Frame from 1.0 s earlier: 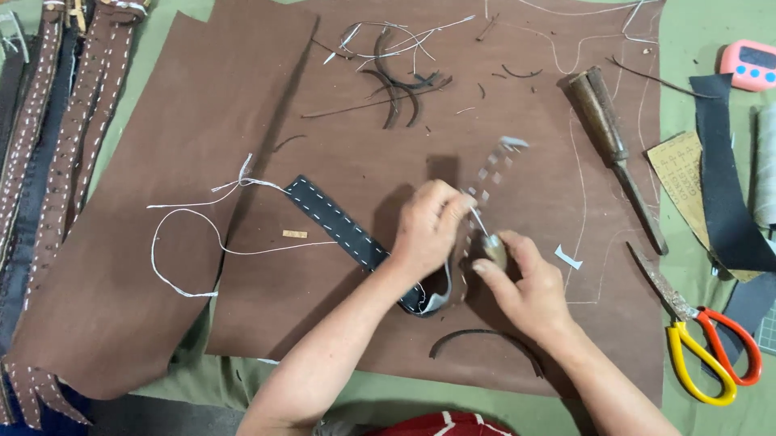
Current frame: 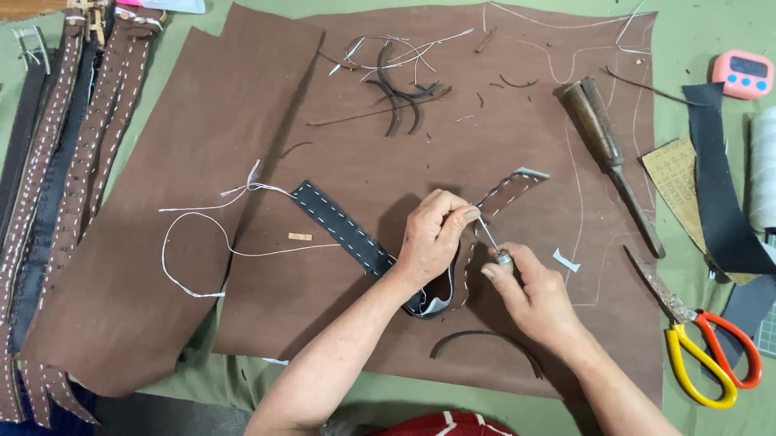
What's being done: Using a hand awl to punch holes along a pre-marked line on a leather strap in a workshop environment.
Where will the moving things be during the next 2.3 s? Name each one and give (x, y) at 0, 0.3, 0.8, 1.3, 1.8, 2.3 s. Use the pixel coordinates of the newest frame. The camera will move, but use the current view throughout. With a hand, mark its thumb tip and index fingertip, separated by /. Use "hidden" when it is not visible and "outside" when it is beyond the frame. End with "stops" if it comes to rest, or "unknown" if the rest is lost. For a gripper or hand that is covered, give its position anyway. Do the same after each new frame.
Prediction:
hand awl with wooden handle: (501, 254) (509, 277) (500, 257) (498, 255) (506, 272) (494, 249)
left hand: (476, 208)/(470, 215) (477, 216)/(475, 191) (468, 216)/(483, 202) (465, 214)/(483, 204) (463, 217)/(481, 204) (456, 213)/(470, 191)
right hand: (491, 267)/(488, 262) (508, 253)/(486, 261) (490, 268)/(488, 264) (493, 267)/(490, 256) (500, 258)/(488, 258) (486, 266)/(501, 239)

